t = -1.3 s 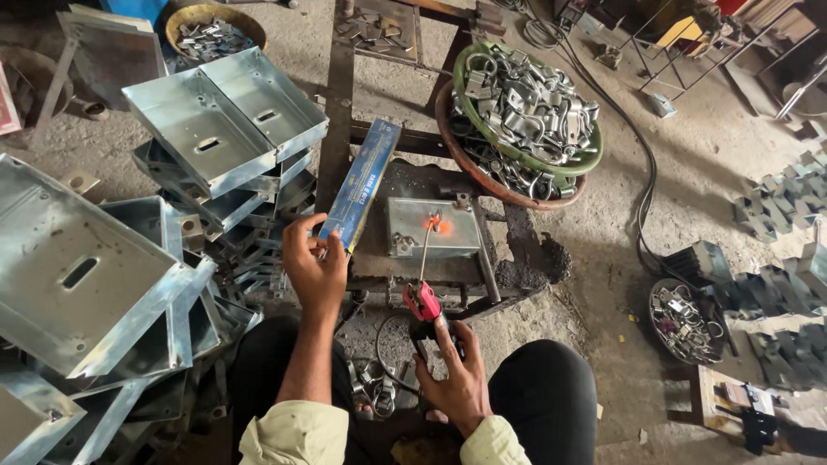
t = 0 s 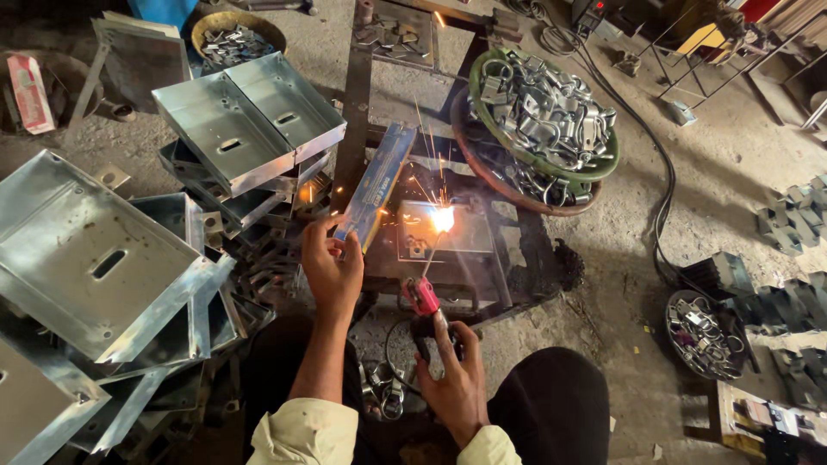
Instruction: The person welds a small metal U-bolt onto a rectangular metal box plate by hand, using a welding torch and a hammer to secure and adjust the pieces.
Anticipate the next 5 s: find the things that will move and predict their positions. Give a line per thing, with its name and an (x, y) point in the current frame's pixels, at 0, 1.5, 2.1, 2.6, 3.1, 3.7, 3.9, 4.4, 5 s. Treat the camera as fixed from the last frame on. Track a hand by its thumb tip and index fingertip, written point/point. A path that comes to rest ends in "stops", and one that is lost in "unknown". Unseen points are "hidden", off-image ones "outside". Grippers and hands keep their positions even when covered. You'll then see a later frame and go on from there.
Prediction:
red and black welding torch: (425, 310) (444, 307) (434, 313) (435, 310) (445, 304) (430, 306) (430, 305) (662, 349) hidden
left hand: (352, 234)/(341, 216) (357, 235)/(346, 217) (357, 235)/(346, 218) (357, 233)/(345, 217) (358, 237)/(347, 217) (360, 236)/(349, 218) (360, 235)/(350, 217) (389, 247)/(379, 214) (401, 268)/(388, 196)
right hand: (420, 357)/(439, 313) (423, 353)/(460, 308) (419, 358)/(446, 315) (419, 356)/(446, 313) (422, 354)/(462, 311) (420, 352)/(446, 311) (421, 353)/(446, 310) (630, 372)/(656, 352) (627, 421)/(618, 423)

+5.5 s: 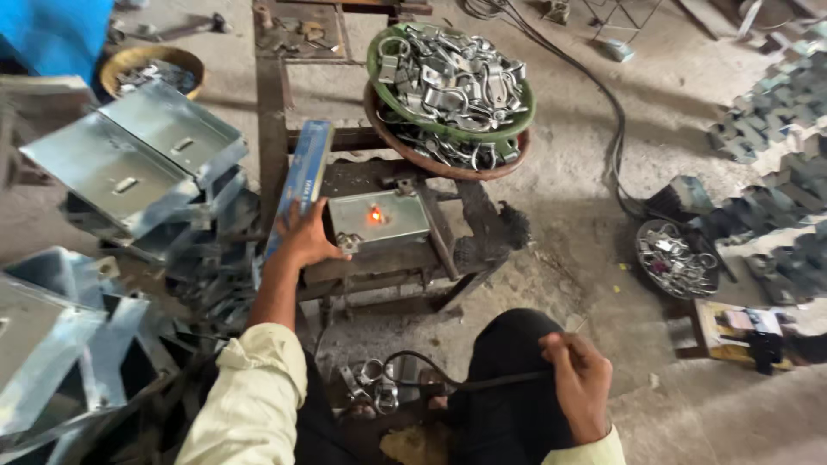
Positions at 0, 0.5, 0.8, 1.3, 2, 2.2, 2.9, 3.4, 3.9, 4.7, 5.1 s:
rectangular galvanized metal box: (379, 220) (376, 217) (364, 215) (417, 233) (615, 407) (610, 414) hidden hidden hidden hidden hidden
rectangular galvanized metal box: (109, 173) (109, 173) (109, 173) (109, 173) (109, 173) (109, 173) (106, 154) (273, 190) (374, 245) (367, 235) (395, 277)
metal U-bolt with bracket: hidden hidden hidden hidden hidden hidden hidden hidden hidden (491, 134) (452, 239)
left hand: (345, 266)/(316, 200) (343, 261)/(318, 194) (331, 244)/(310, 183) (374, 257)/(381, 271) (384, 303)/(382, 272) (323, 306)/(317, 280) (159, 190)/(155, 179) (252, 216)/(247, 210) (368, 282)/(382, 267) (389, 267)/(389, 245) (354, 281)/(369, 280)
right hand: (554, 339)/(547, 341) (518, 347)/(510, 350) (490, 358)/(480, 364) (418, 332)/(427, 293) (623, 375)/(622, 376) (627, 372)/(630, 370) (445, 250)/(440, 241) (458, 264)/(453, 254) (475, 182)/(475, 171) (492, 130)/(485, 128) (461, 241)/(458, 232)

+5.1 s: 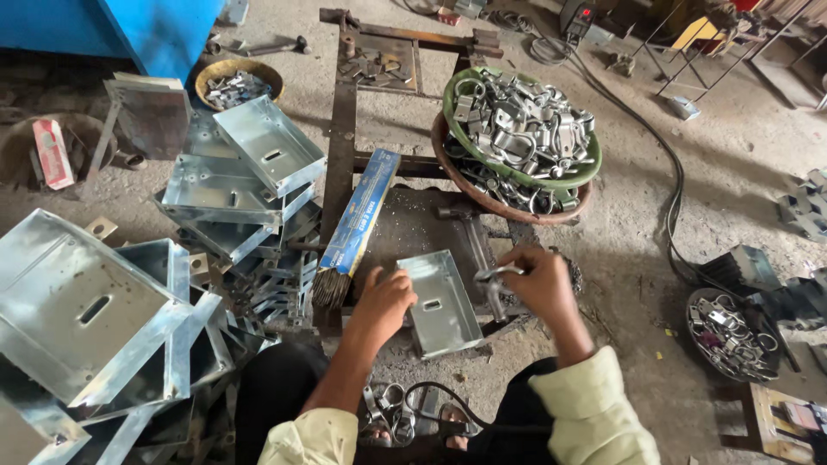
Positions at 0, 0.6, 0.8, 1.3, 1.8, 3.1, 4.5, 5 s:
rectangular galvanized metal box: (437, 304) (431, 307) (425, 301) (436, 306) (437, 313) (421, 234) (410, 249) (414, 250)
metal U-bolt with bracket: (496, 274) (445, 300) (444, 298) (431, 303) (433, 318) hidden hidden hidden
metal-handled hammer: (482, 262) (482, 262) (482, 262) (482, 262) (483, 276) (472, 295) (471, 283) (471, 283)
left hand: (396, 302)/(411, 303) (439, 296)/(436, 287) (438, 294)/(432, 287) (449, 327)/(442, 323) (449, 357)/(442, 341) (427, 187)/(417, 207) (413, 238)/(409, 222) (416, 237)/(413, 234)
right hand: (505, 276)/(502, 267) (453, 324)/(465, 299) (442, 331)/(443, 326) (477, 282)/(476, 275) (485, 325)/(500, 311) (462, 300)/(480, 262) (625, 380)/(625, 387) (613, 408)/(600, 406)

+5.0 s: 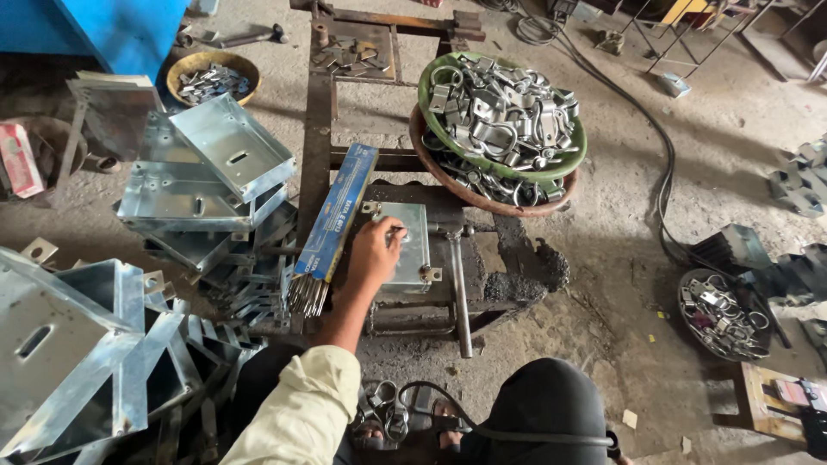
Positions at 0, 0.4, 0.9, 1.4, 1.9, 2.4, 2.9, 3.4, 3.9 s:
red and black welding torch: hidden (663, 347) (510, 320) (489, 318) (479, 320) (477, 319) (476, 316) (478, 316) (492, 316)
right hand: (608, 405)/(595, 402) (687, 363)/(660, 338) (470, 341)/(516, 314) (452, 343)/(496, 312) (443, 345)/(493, 310) (440, 345)/(490, 310) (443, 344)/(481, 309) (445, 343)/(478, 312) (449, 338)/(492, 306)

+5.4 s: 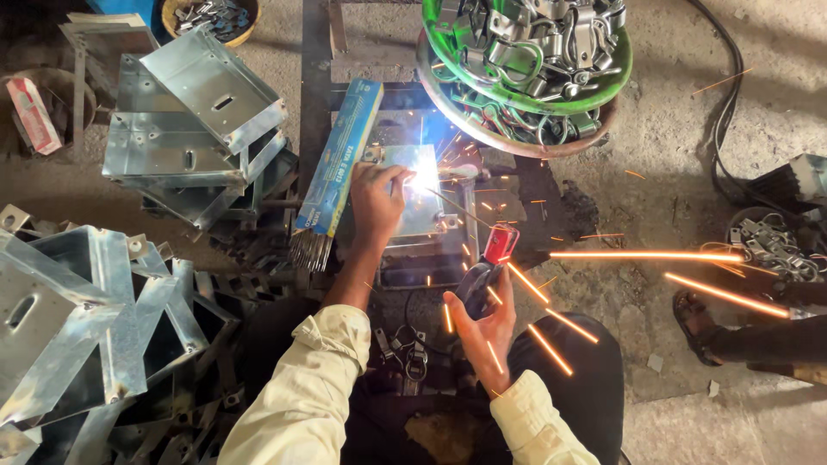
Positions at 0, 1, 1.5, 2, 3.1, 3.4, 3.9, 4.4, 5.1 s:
red and black welding torch: (488, 265) (488, 265) (637, 306) hidden hidden hidden hidden hidden hidden
rectangular galvanized metal box: (406, 194) (404, 195) (406, 193) (413, 188) (436, 235) (424, 229) (450, 255) (418, 178) (412, 192)
metal U-bolt with bracket: hidden hidden hidden hidden (446, 221) (420, 249) (467, 251) hidden hidden
left hand: (402, 175)/(405, 170) (403, 174)/(402, 171) (402, 174)/(400, 168) (433, 214)/(370, 193) (368, 274)/(450, 266) (361, 279)/(427, 255) (367, 281)/(430, 259) (429, 162)/(397, 145) (413, 139)/(400, 130)
right hand: (448, 294)/(494, 259) (449, 293)/(494, 255) (639, 322)/(622, 300) (629, 403)/(619, 401) (460, 203)/(515, 120) (418, 301)/(426, 284) (497, 231)/(515, 206) (440, 205)/(446, 183) (474, 277)/(484, 276)

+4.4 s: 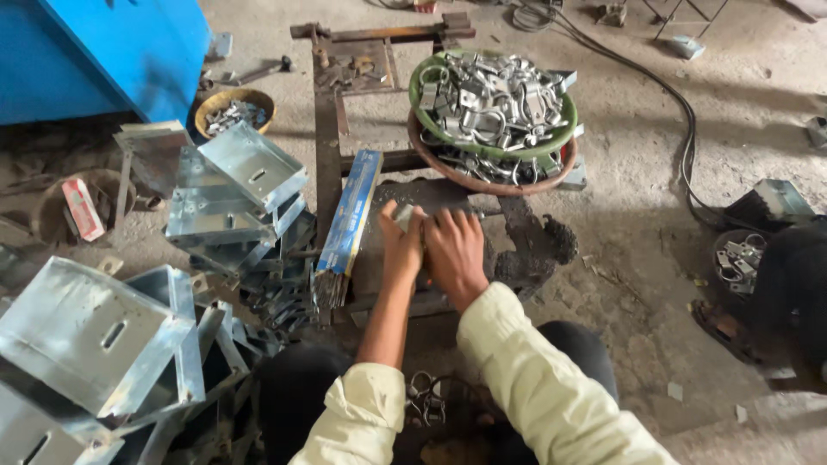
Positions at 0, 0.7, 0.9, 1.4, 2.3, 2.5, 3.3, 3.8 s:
rectangular galvanized metal box: (411, 222) (409, 238) (403, 233) (394, 227) (398, 228) (397, 226) (393, 217) (390, 233)
metal-handled hammer: hidden (464, 263) (460, 260) (460, 265) (477, 282) (473, 268) (467, 251) (466, 279)
left hand: (419, 211)/(392, 201) (405, 195)/(394, 190) (402, 192)/(388, 187) (393, 186)/(381, 184) (397, 184)/(383, 180) (398, 188)/(383, 182) (391, 177)/(376, 173) (385, 187)/(367, 176)
right hand: (430, 240)/(432, 222) (471, 305)/(480, 304) (466, 309)/(473, 310) (473, 318)/(480, 326) (464, 269)/(481, 235) (457, 261)/(475, 227) (451, 248)/(463, 214) (453, 263)/(456, 238)

